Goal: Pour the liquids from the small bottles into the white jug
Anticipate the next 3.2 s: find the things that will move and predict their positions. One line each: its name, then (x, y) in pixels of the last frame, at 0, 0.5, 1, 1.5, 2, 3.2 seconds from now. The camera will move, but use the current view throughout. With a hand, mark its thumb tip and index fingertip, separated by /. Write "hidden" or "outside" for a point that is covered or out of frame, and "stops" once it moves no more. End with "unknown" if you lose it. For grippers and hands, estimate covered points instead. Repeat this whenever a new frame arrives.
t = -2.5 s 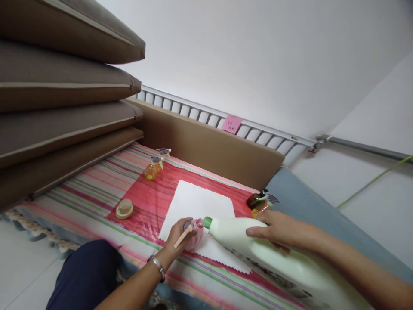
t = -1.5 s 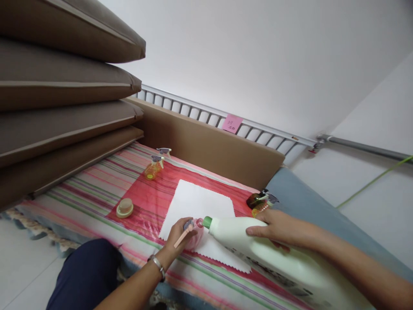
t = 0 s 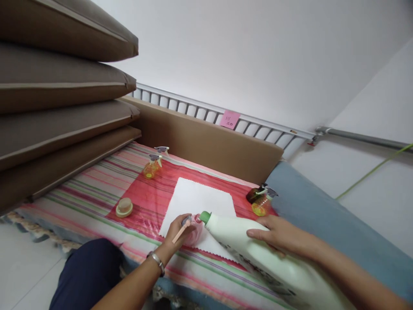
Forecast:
white jug with green spout: (274, 262) (259, 246) (244, 219) stops
gray and pink spray head: (185, 224) (184, 221) (184, 219) (180, 212) (202, 168) (194, 207)
left hand: (195, 226)/(193, 215) (197, 223)/(194, 214) (197, 222)/(194, 212) (195, 217)/(189, 207) (224, 168)/(221, 164) (208, 213)/(204, 210)
right hand: (246, 231)/(259, 238) (289, 226)/(290, 245) (262, 228)/(257, 236) (265, 230)/(257, 230) (284, 262)/(273, 257) (226, 269)/(221, 264)

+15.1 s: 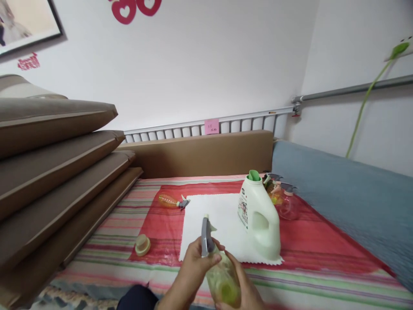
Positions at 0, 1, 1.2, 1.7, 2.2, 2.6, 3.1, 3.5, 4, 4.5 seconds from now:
white jug with green spout: (259, 219) (259, 219) (259, 219) (259, 219) (258, 216) (265, 225) (266, 233) (268, 242) (269, 238) (272, 232)
clear yellow-green bottle: (223, 282) (225, 263) (207, 249) (206, 244) (206, 246) (207, 246) (209, 246) stops
gray and pale green spray head: (207, 236) (191, 237) (188, 237) (195, 237) (196, 235) (197, 234) (200, 234) stops
right hand: (225, 301)/(225, 253) (224, 285)/(230, 246) (203, 273)/(214, 231) (212, 258)/(213, 231) (263, 224)/(267, 228) (260, 209)/(273, 221) unknown

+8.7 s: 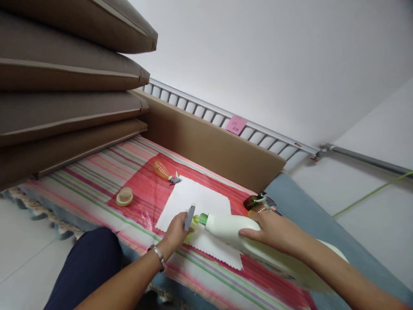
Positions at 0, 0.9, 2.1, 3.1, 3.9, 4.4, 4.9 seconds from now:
white jug with green spout: (266, 250) (266, 247) hidden (249, 216) stops
clear yellow-green bottle: (191, 232) (191, 232) (189, 227) (205, 228) stops
gray and pale green spray head: (189, 218) (190, 217) (184, 215) (206, 179) (202, 173) (200, 187) (192, 208)
left hand: (191, 229)/(191, 222) (191, 229)/(191, 223) (192, 226)/(190, 213) (221, 192)/(215, 181) (217, 186)/(212, 179) (215, 199)/(209, 191) (204, 219)/(200, 214)

